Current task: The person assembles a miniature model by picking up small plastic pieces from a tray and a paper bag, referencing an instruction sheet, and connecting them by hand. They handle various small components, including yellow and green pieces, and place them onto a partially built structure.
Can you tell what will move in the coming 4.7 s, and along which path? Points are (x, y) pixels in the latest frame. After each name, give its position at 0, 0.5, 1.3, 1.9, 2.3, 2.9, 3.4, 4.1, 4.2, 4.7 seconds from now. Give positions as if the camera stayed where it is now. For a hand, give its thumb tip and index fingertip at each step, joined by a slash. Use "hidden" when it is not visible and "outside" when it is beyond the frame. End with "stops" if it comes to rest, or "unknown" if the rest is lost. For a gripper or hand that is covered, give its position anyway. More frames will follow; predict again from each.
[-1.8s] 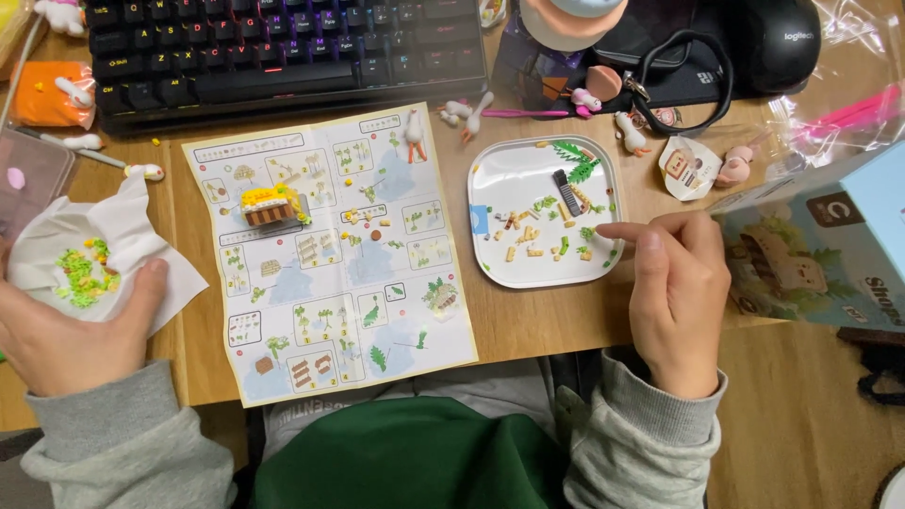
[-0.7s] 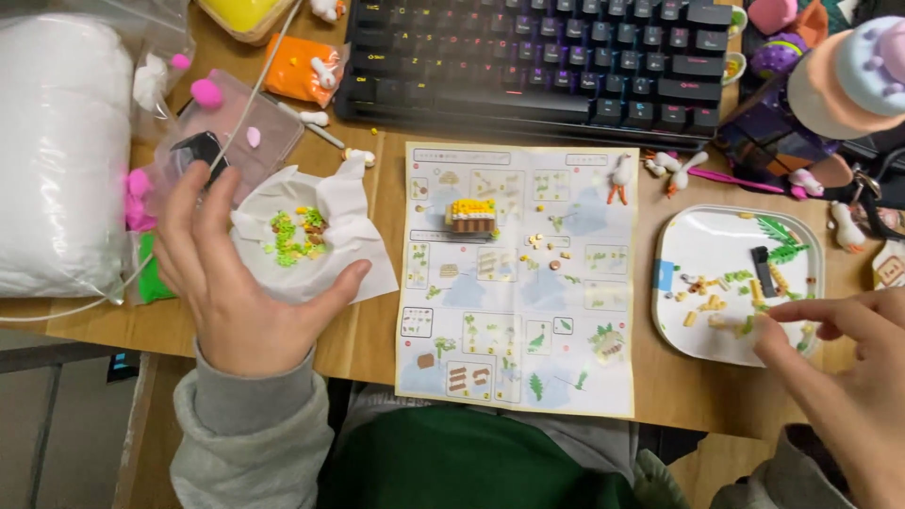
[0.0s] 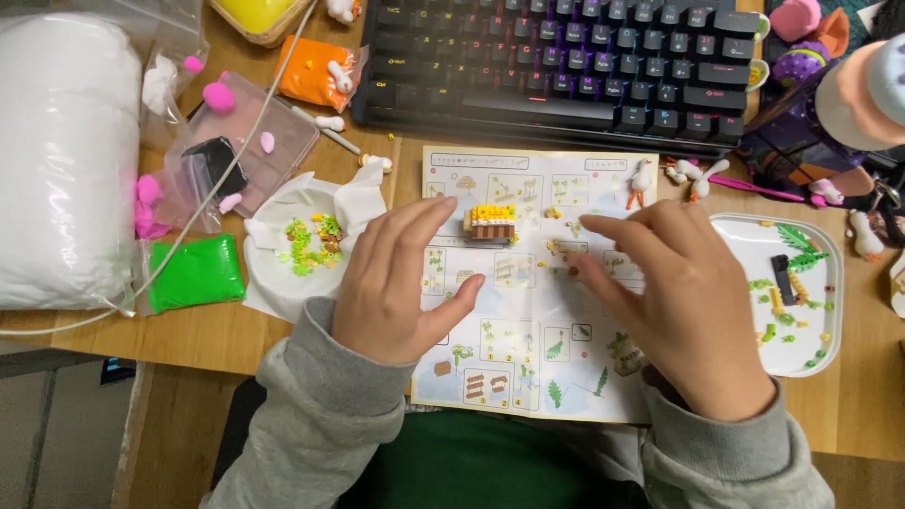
left hand: (479, 268)/(448, 208) (476, 266)/(443, 206) (474, 259)/(445, 207) (471, 264)/(449, 214) (472, 267)/(450, 218) (463, 255)/(443, 227) (471, 264)/(467, 252) (468, 264)/(465, 262) (470, 266)/(467, 264) (466, 258)/(464, 260)
right hand: (587, 258)/(597, 221) (838, 334)/(832, 306) (761, 297)/(765, 280) (557, 246)/(564, 236) (788, 261)/(780, 237) (828, 345)/(811, 323) (789, 314)/(783, 292) (832, 321)/(822, 306) (846, 327)/(833, 312) (779, 337)/(772, 318)

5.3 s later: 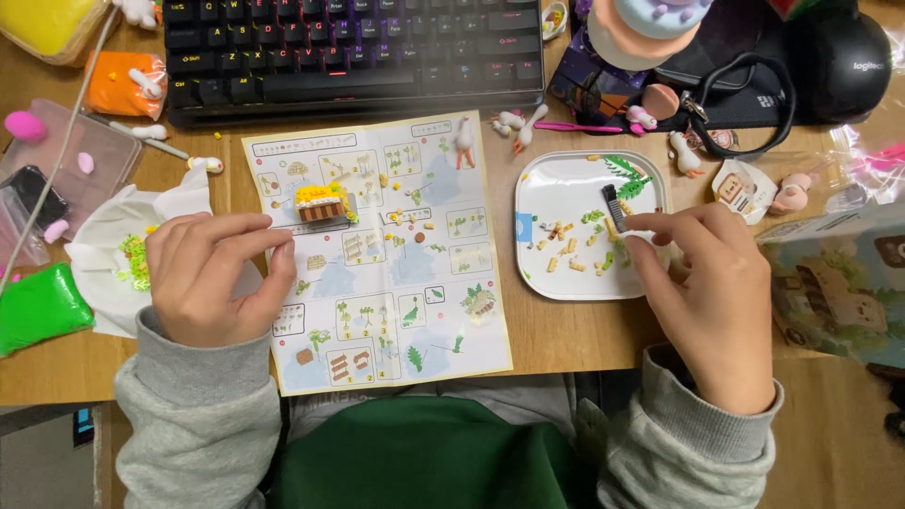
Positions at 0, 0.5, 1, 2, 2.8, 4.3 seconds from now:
left hand: (286, 234)/(284, 237) (269, 230)/(268, 229) (209, 243)/(198, 241) (269, 241)/(267, 238) (271, 242)/(268, 241) (272, 236)/(272, 234)
right hand: (636, 238)/(632, 221) (652, 250)/(615, 224) (573, 237)/(582, 227) (419, 209)/(444, 200) (498, 203)/(489, 178) (374, 220)/(401, 215)

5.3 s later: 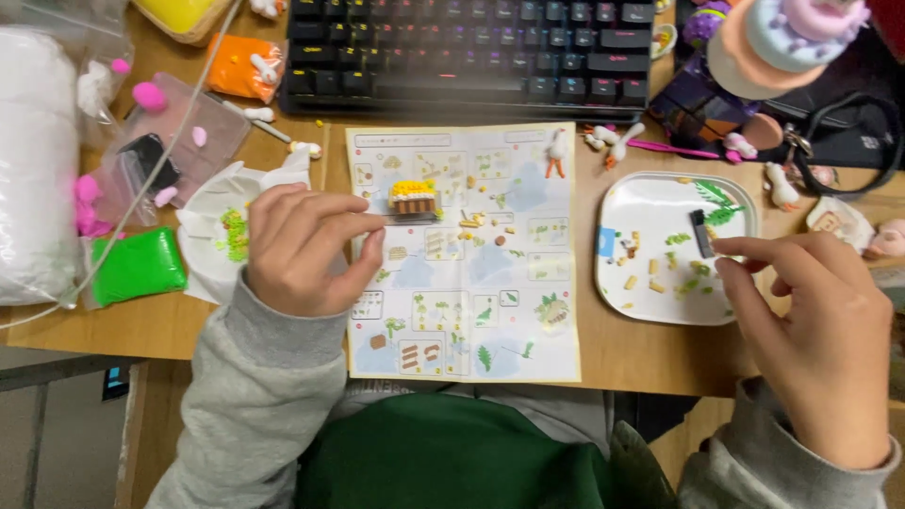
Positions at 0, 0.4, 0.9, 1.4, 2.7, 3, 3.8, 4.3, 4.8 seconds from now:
tiny tan brick: hidden hidden hidden hidden (545, 302) (538, 297) (516, 291) (504, 290) (489, 277)
left hand: (376, 225)/(377, 222) (382, 229)/(380, 229) (476, 336)/(467, 317) (543, 327)/(541, 313) (529, 306)/(544, 289) (526, 305)/(539, 285) (513, 290)/(515, 284) (503, 294)/(501, 286) (486, 279)/(485, 272)
right hand: (728, 264)/(719, 246) (737, 285)/(722, 264) (672, 282)/(670, 266) (684, 276)/(694, 266) (560, 301)/(537, 297) (550, 299)/(532, 293) (686, 352)/(676, 335) (678, 295)/(673, 285) (631, 276)/(634, 265)

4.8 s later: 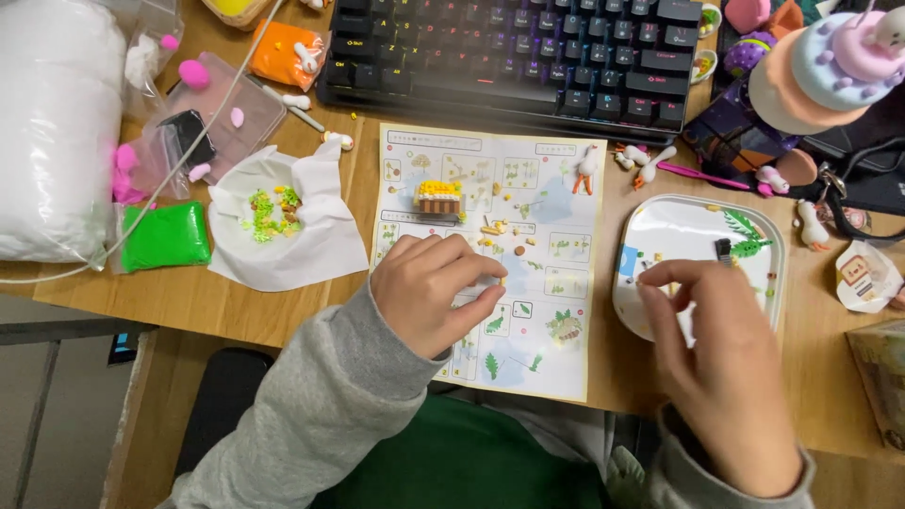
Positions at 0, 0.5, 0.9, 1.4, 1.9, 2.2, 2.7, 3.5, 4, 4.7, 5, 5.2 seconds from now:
white tissue-lined bowl of tiny bricks: (273, 213) (273, 213) (273, 213) (273, 213) (273, 213) (273, 213) (273, 213) (273, 213) (273, 213) (253, 215) (372, 299) (526, 375)
tiny tan brick: (503, 281) (501, 270) (501, 267) (500, 263) (499, 259) (499, 264) (502, 260) hidden hidden hidden hidden hidden
left hand: (500, 284)/(500, 277) (496, 269)/(502, 266) (493, 262)/(502, 260) (496, 261)/(493, 264) (494, 260)/(488, 265) (497, 258)/(488, 268) (495, 259)/(494, 261) (555, 340)/(553, 330) (399, 252)/(372, 196) (318, 226)/(242, 155) (434, 355)/(386, 247) (562, 445)/(565, 342)
right hand: (646, 296)/(650, 285) (522, 276)/(525, 259) (528, 263)/(525, 249) (523, 257)/(525, 245) (518, 255)/(520, 228) (635, 263)/(634, 248) (784, 341)/(776, 317) (760, 330)/(760, 304) (747, 332)/(747, 304) (771, 358)/(768, 332) (690, 370)/(698, 323) (588, 402)/(586, 296)

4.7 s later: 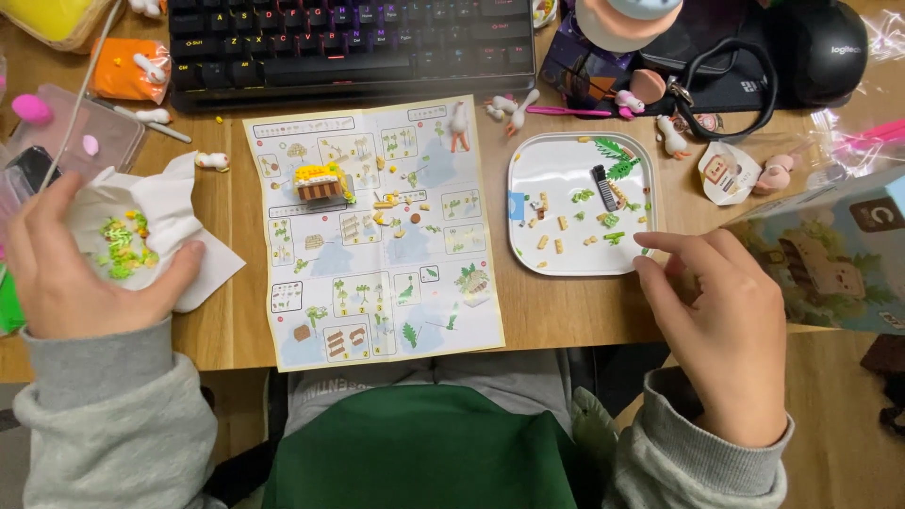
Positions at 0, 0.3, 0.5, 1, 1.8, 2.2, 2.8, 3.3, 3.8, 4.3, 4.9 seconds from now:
white tissue-lined bowl of tiny bricks: (124, 243) (259, 296) (424, 331) (406, 328) (361, 328) (350, 323) (354, 304) (354, 305) (358, 304) (374, 327) (383, 324)
tiny pale yellow brick: hidden hidden hidden hidden hidden (316, 308) (415, 257) (422, 265) hidden hidden hidden
left hand: (193, 238)/(75, 178) (322, 334)/(227, 233) (459, 387)/(420, 284) (433, 419)/(321, 282) (366, 383)/(287, 290) (354, 386)/(276, 280) (361, 371)/(284, 260) (359, 374)/(286, 261) (372, 370)/(289, 264) (382, 395)/(320, 278) (396, 397)/(331, 274)
right hand: (645, 262)/(639, 240) (563, 288)/(563, 243) (451, 335)/(454, 241) (429, 330)/(406, 262) (331, 309)/(328, 301) (325, 318)/(327, 303) (425, 262)/(421, 262) (429, 270)/(435, 267) (426, 261)/(421, 254) (352, 312)/(342, 311) (364, 305)/(359, 293)

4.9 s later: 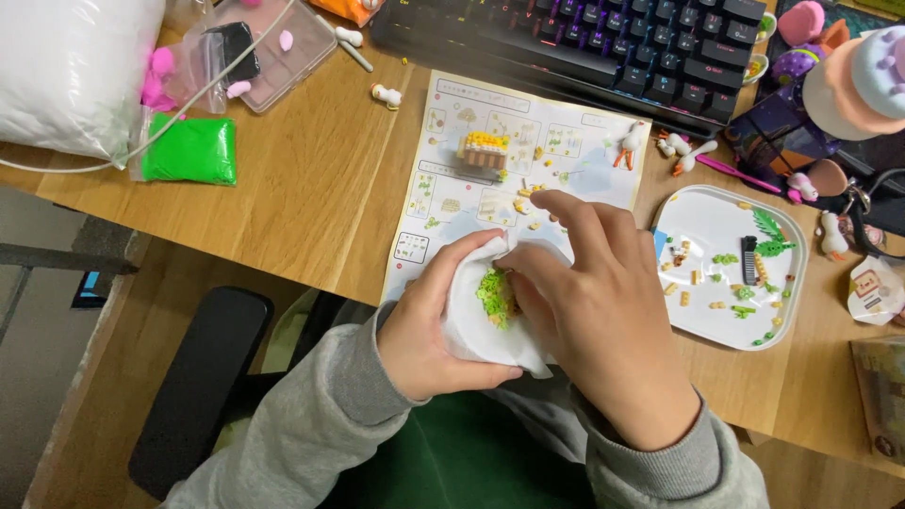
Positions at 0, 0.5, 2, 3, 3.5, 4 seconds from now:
white tissue-lined bowl of tiny bricks: (501, 300) (458, 254) (471, 281) (457, 263) (387, 268) (396, 269)
small oblong tan brick: hidden hidden hidden (483, 264) (565, 229) (565, 229)
left hand: (515, 371)/(495, 233) (471, 324)/(435, 192) (486, 340)/(465, 222) (467, 330)/(445, 205) (415, 332)/(384, 211) (419, 340)/(394, 211)
right hand: (512, 273)/(513, 261) (599, 230)/(614, 230) (460, 309)/(478, 296) (487, 262)/(490, 244) (408, 261)/(424, 270) (423, 257)/(446, 271)

